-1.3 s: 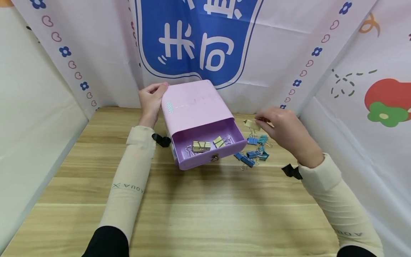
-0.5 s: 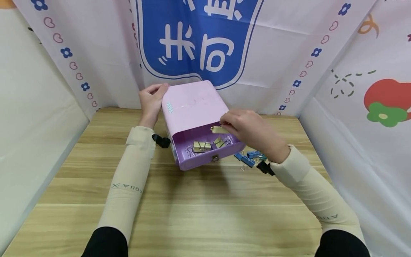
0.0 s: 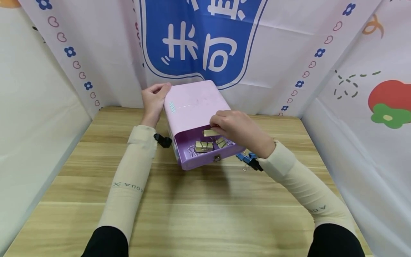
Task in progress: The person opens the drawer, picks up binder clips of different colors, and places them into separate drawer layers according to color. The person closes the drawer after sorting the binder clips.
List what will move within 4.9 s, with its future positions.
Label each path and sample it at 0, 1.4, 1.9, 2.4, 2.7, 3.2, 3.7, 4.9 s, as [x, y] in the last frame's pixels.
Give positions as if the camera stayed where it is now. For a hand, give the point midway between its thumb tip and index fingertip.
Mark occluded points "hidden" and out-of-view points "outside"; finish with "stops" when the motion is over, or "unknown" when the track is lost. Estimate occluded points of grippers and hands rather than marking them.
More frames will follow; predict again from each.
purple drawer: [211, 147] [211, 147] [211, 147] [211, 146] [211, 146] [210, 141] [208, 136] [206, 131]
right hand: [207, 129] [222, 158] [215, 164] [212, 165] [212, 163] [210, 153] [205, 144] [203, 140]

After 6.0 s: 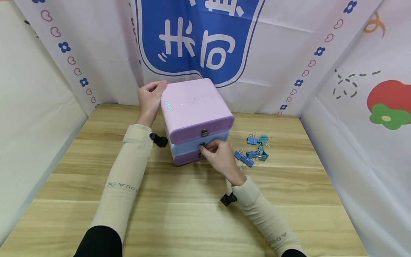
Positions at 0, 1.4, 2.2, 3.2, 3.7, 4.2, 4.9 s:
light blue drawer: [200, 143] [203, 146] [202, 147] [202, 145] [203, 148] [205, 151] [206, 153]
right hand: [197, 149] [200, 155] [201, 147] [198, 153] [202, 159] [205, 166] [205, 171]

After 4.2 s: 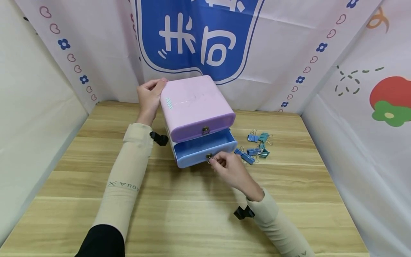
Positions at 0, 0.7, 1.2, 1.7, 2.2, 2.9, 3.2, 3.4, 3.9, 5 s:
teal binder clip: [264, 153] [264, 153] [264, 153] [264, 153] [264, 153] [265, 150] [267, 151] [270, 151] [273, 150] [267, 143]
right hand: [205, 163] [205, 169] [224, 163] [254, 151] [258, 153] [255, 154] [258, 155] [260, 154] [264, 154] [260, 146]

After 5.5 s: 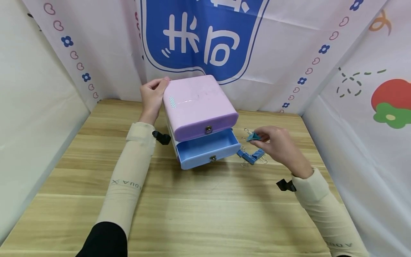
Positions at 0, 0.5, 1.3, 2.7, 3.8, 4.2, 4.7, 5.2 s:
teal binder clip: [256, 136] [238, 135] [225, 142] [227, 146] stops
right hand: [246, 141] [230, 139] [221, 140] [260, 134] [258, 142] [257, 144] [259, 146] [260, 143]

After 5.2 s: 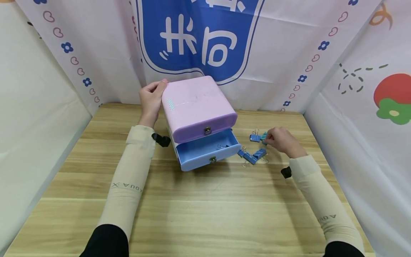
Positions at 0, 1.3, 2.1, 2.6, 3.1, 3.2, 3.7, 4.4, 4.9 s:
small teal binder clip: [265, 143] [253, 138] [242, 136] [226, 138] [211, 145] [210, 146] [210, 148] stops
right hand: [260, 142] [250, 143] [237, 138] [221, 140] [205, 146] [203, 147] [204, 146] [231, 134] [251, 132]

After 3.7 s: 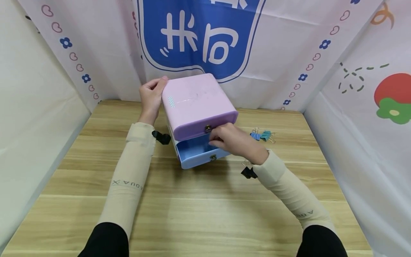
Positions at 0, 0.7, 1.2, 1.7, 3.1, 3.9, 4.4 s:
right hand: [205, 144] [232, 132] [252, 130] [264, 131] stops

